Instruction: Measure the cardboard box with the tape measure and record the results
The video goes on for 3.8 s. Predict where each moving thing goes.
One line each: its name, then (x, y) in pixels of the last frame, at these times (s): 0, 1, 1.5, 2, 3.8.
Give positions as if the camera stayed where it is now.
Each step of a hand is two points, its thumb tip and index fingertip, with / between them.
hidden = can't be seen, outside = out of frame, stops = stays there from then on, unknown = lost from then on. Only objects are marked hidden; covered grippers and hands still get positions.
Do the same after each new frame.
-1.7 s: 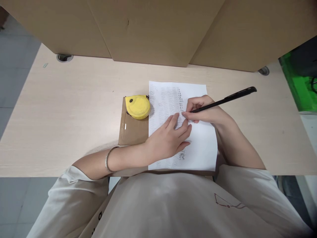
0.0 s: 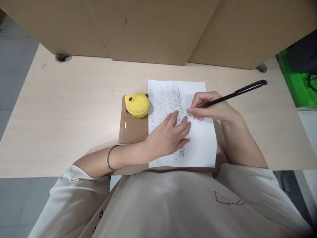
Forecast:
brown cardboard box: (136, 128) (136, 128) (158, 118) (158, 118) (152, 116)
yellow tape measure: (138, 105) (138, 105) (138, 105) (138, 105) (222, 96)
white printed record sheet: (182, 124) (225, 143) (225, 145) (224, 150) (224, 150)
black pen: (229, 97) (256, 142) (226, 133) (205, 127) (204, 125)
left hand: (187, 138)/(189, 123) (141, 131)/(141, 121) (132, 119)/(117, 99) (132, 117)/(126, 103) (97, 96)/(117, 94)
right hand: (181, 113)/(195, 111) (230, 128)/(238, 134) unknown

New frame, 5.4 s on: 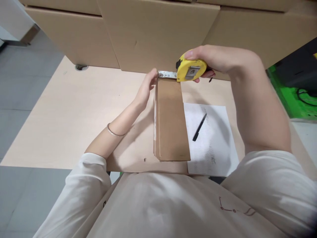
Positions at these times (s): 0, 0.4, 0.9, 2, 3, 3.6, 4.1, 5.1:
brown cardboard box: (171, 119) (171, 120) (171, 119) (150, 118) (163, 129) stops
yellow tape measure: (191, 67) (198, 67) (195, 70) (187, 69) (157, 93) (176, 93) (194, 96) (159, 79)
left hand: (157, 69)/(161, 76) (163, 72)/(167, 77) (164, 69)/(166, 76) (149, 95)/(144, 79) (152, 106)/(148, 91) (147, 95)/(149, 94) (148, 94)/(149, 94) (134, 124)/(141, 99)
right hand: (179, 57)/(182, 72) (190, 58)/(191, 72) (188, 58)/(189, 72) (181, 57)/(180, 71) (143, 86)/(158, 92) (164, 89)/(176, 97) (183, 88)/(186, 97) (150, 73)/(156, 83)

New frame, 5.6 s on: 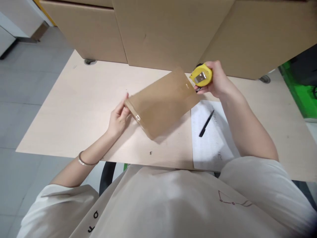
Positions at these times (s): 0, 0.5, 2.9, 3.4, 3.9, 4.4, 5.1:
brown cardboard box: (162, 102) (168, 115) (170, 115) (171, 116) (171, 117) (170, 114) (168, 112)
yellow tape measure: (202, 76) (216, 113) (219, 99) (167, 93) (158, 96) (176, 85) (176, 84)
black pen: (207, 124) (207, 124) (207, 124) (207, 124) (207, 124) (207, 124) (219, 124)
left hand: (128, 107)/(130, 92) (147, 88)/(148, 95) (144, 91)/(146, 95) (139, 90)/(149, 93) (148, 111)/(146, 86) (149, 109)/(147, 90) (192, 170)/(207, 159)
right hand: (200, 66)/(193, 75) (212, 97)/(208, 111) (214, 91)/(213, 99) (160, 96)/(166, 93) (154, 103)/(152, 88) (172, 94)/(173, 82) (220, 117)/(217, 120)

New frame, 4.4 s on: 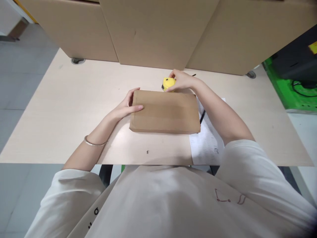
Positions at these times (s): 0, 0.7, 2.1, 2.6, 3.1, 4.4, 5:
brown cardboard box: (165, 112) (134, 112) stops
white printed record sheet: (208, 134) (208, 134) (228, 137) (259, 111) (170, 120) (167, 112) (167, 112)
black pen: (203, 116) (207, 116) (259, 125) outside (225, 96) (193, 85) (194, 84)
left hand: (143, 108)/(141, 89) (189, 166)/(202, 154) (195, 162)/(207, 154) (199, 138)/(212, 128) (177, 133)/(176, 122) (177, 130)/(176, 118) (178, 129)/(176, 117)
right hand: (166, 92)/(166, 80) (213, 113)/(210, 116) (233, 120)/(255, 115) (244, 78)/(260, 78) (198, 78)/(201, 88) (167, 110)/(178, 110) (167, 109)/(179, 110)

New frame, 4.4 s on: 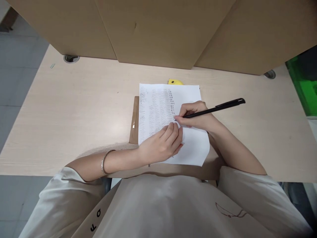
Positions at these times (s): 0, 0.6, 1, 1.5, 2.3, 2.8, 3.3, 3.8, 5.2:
white printed record sheet: (172, 124) (172, 124) (172, 124) (172, 124) (172, 124) (172, 124) (172, 124) (172, 124) (178, 130)
black pen: (212, 110) (214, 109) (215, 108) (212, 110) (215, 108) (215, 107) (212, 110) (214, 109) (241, 119)
left hand: (182, 143)/(181, 128) (184, 143)/(181, 127) (184, 142)/(181, 128) (183, 142)/(181, 127) (184, 142)/(181, 127) (185, 144)/(181, 128) (180, 143)/(182, 132) (180, 142)/(182, 132) (178, 147)/(181, 134)
right hand: (172, 120)/(184, 121) (172, 119)/(186, 120) (175, 118)/(187, 120) (173, 120)/(184, 123) (174, 119)/(187, 121) (174, 120)/(186, 122) (174, 122)/(185, 124) (172, 121)/(186, 122) (186, 107)/(191, 112)

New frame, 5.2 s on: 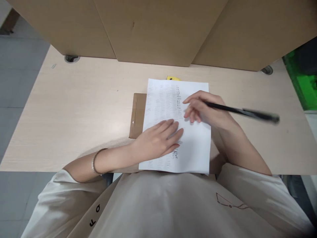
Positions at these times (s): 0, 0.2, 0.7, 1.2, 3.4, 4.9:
brown cardboard box: (138, 116) (138, 116) (157, 118) (168, 116) (166, 120) (168, 120)
yellow tape measure: (173, 78) (173, 78) (173, 78) (173, 78) (242, 116) (159, 64)
white printed record sheet: (176, 126) (181, 126) (206, 129) (215, 140) (202, 141) (202, 141)
black pen: (235, 110) (237, 122) (264, 136) (257, 141) (205, 133) (205, 133)
left hand: (177, 142)/(180, 129) (146, 122)/(144, 103) (138, 110)/(139, 105) (133, 109)/(135, 106) (124, 106)/(124, 99) (159, 82)/(158, 68)
right hand: (183, 102)/(189, 108) (217, 97)/(222, 115) (225, 117)/(231, 119) (228, 126)/(235, 129) (235, 95)/(218, 107) (134, 46)/(155, 62)

